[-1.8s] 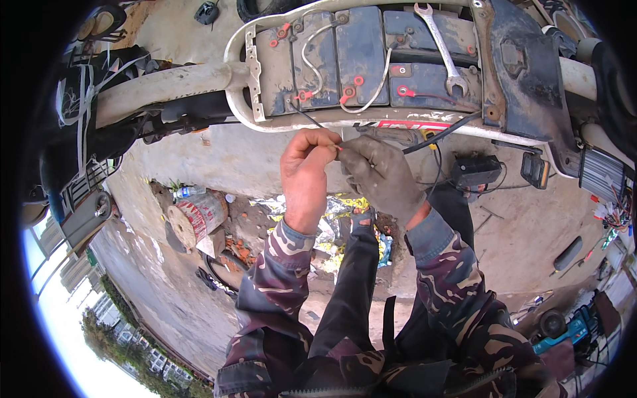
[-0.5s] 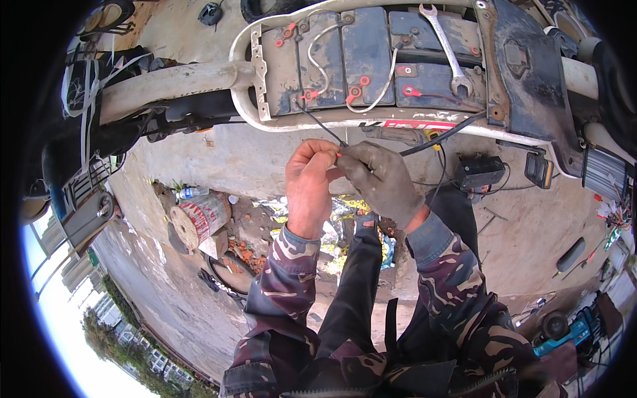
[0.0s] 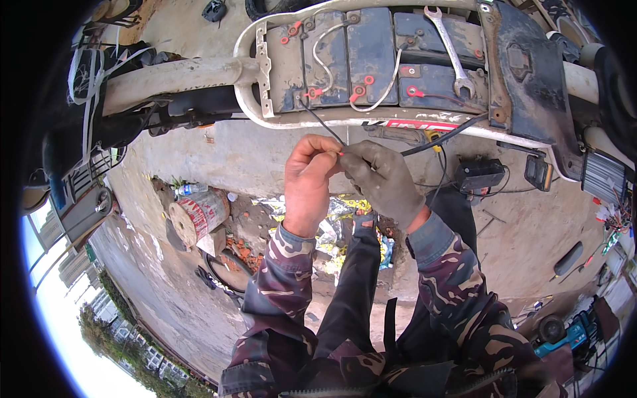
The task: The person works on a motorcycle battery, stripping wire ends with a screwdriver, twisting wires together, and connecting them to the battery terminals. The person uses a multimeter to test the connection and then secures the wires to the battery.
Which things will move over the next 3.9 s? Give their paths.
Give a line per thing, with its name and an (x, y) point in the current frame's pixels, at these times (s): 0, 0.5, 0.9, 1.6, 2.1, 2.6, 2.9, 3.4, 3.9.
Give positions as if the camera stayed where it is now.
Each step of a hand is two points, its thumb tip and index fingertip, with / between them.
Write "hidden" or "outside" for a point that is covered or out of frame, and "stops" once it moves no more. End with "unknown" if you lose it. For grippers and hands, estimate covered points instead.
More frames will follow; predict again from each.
black cable with connector and red wire end: (343, 151) (350, 150) (346, 152) (347, 149) (348, 144) (345, 143) (341, 155) (351, 142) (351, 141)
left hand: (329, 156)/(335, 149) (337, 154)/(342, 149) (333, 156)/(337, 150) (340, 154)/(342, 147) (339, 146)/(341, 141) (335, 145)/(333, 140) (315, 133)/(315, 130) (338, 140)/(343, 132) (343, 141)/(345, 135)
right hand: (347, 161)/(342, 161) (354, 164)/(349, 158) (350, 167)/(346, 164) (356, 155)/(348, 159) (355, 152)/(347, 155) (350, 157)/(347, 151) (346, 166)/(342, 157) (358, 150)/(348, 154) (357, 148)/(346, 150)

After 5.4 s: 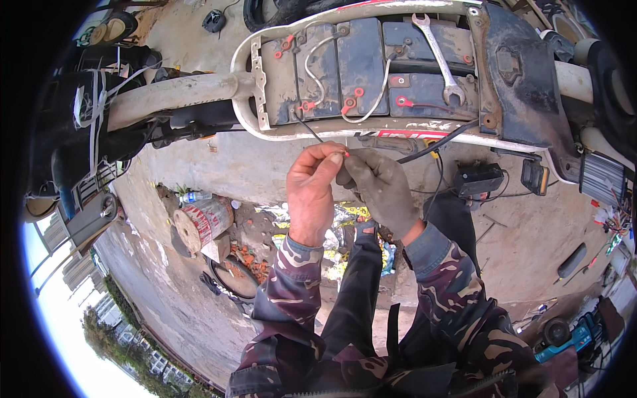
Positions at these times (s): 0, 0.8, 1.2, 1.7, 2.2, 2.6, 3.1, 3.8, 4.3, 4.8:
black cable with connector and red wire end: (344, 153) (342, 155) (344, 155) (346, 154) (345, 156) (350, 157) (354, 163) (348, 165) (353, 165) (343, 160)
left hand: (336, 155)/(338, 149) (336, 160)/(336, 153) (338, 158)/(338, 153) (340, 156)/(340, 152) (339, 160)/(340, 155) (346, 161)/(344, 159) (346, 163)/(346, 160) (351, 173)/(349, 169) (350, 173)/(344, 161) (347, 173)/(343, 170)
right hand: (350, 161)/(340, 164) (348, 164)/(339, 162) (351, 162)/(344, 164) (354, 158)/(347, 159) (348, 163)/(344, 165) (359, 160)/(353, 160) (366, 155)/(359, 154) (361, 166)/(359, 165) (360, 169)/(351, 164) (355, 178)/(352, 170)

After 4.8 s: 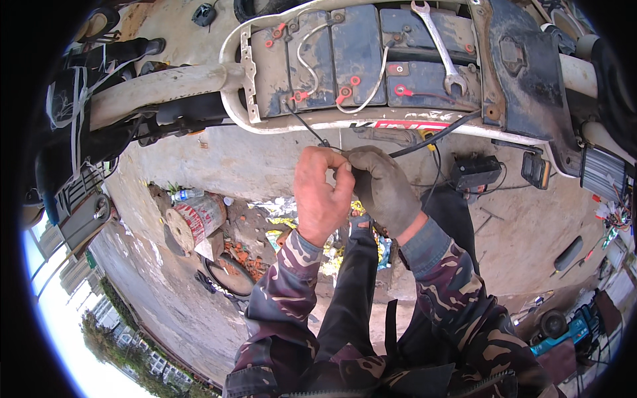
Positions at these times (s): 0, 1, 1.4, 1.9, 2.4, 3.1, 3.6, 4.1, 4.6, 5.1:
black cable with connector and red wire end: (338, 152) (332, 154) (329, 157) (332, 156) (337, 163) (337, 159) (331, 155) stops
left hand: (343, 166)/(338, 164) (329, 173)/(327, 167) (326, 174)/(324, 159) (333, 172)/(330, 166) (334, 171)/(334, 168) (333, 170)/(335, 170) (323, 166)/(325, 163) (324, 174)/(326, 157) (322, 171)/(323, 167) (326, 170)/(324, 163)
right hand: (351, 172)/(348, 164) (346, 165)/(340, 161) (347, 161)/(338, 158) (341, 175)/(336, 165) (346, 183)/(335, 170) (349, 168)/(344, 163) (337, 173)/(332, 165) (339, 170)/(332, 165) (339, 175)/(333, 169) (336, 175)/(331, 169)

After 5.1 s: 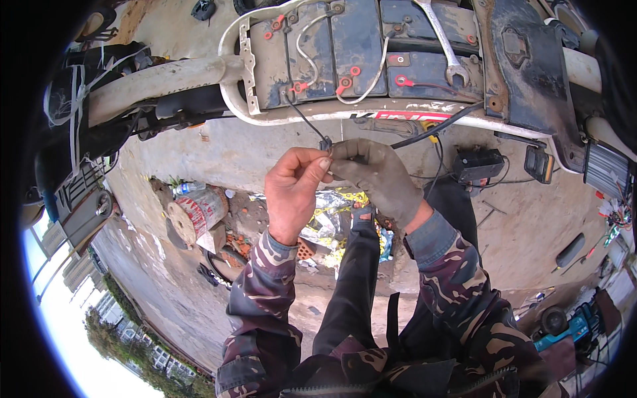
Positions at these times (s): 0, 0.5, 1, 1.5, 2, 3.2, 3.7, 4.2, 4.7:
left hand: (326, 161)/(325, 154) (320, 153)/(321, 165) (302, 150)/(313, 145) (322, 176)/(330, 169) (305, 157)/(304, 156) (343, 170)/(342, 155) (314, 167)/(307, 157) (319, 167)/(313, 155) (321, 171)/(318, 162)
right hand: (336, 166)/(331, 160) (336, 165)/(332, 159) (338, 171)/(332, 165) (334, 182)/(333, 177) (334, 177)/(330, 169) (346, 147)/(340, 138) (336, 157)/(333, 151) (335, 166)/(332, 156) (338, 169)/(333, 160)

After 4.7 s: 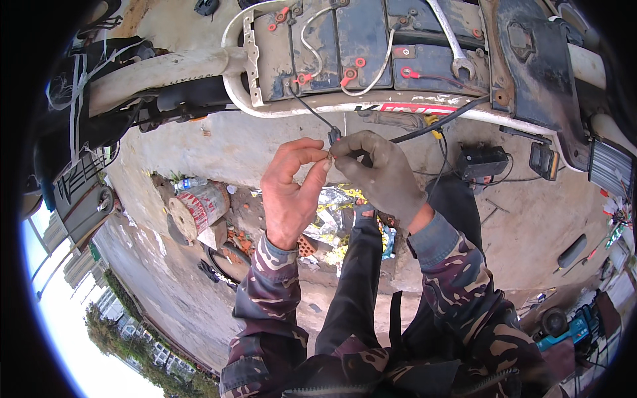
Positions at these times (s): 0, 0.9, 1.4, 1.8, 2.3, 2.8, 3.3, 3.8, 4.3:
left hand: (325, 163)/(322, 154) (330, 177)/(325, 164) (336, 182)/(329, 172) (334, 182)/(331, 169) (328, 174)/(328, 168) (323, 169)/(325, 179) (325, 172)/(322, 156) (322, 165)/(327, 177) (325, 177)/(333, 161)
right hand: (342, 162)/(337, 152) (336, 180)/(335, 171) (344, 179)/(338, 171) (349, 171)/(343, 166) (346, 169)/(342, 161) (342, 172)/(343, 160) (343, 160)/(342, 144) (342, 167)/(339, 146) (341, 174)/(334, 149)

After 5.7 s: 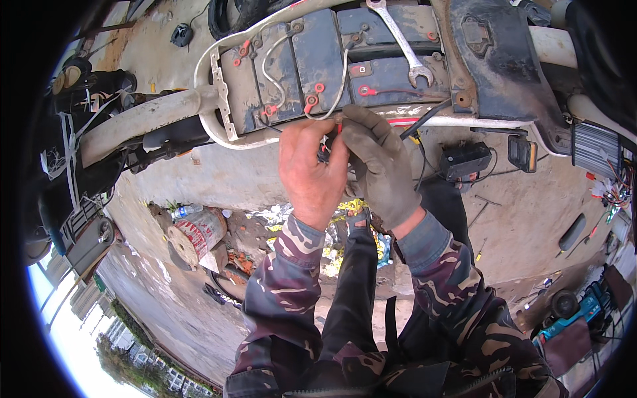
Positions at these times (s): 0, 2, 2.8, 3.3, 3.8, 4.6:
black cable with connector and red wire end: (328, 144) (349, 116) (336, 123) (334, 128) (332, 134) (333, 136)
left hand: (337, 139)/(330, 126) (348, 83)/(345, 83) (349, 67)/(345, 62) (351, 68)/(346, 66) stops
right hand: (353, 133)/(348, 113) (344, 118)/(334, 122) (341, 121)/(331, 121) stops

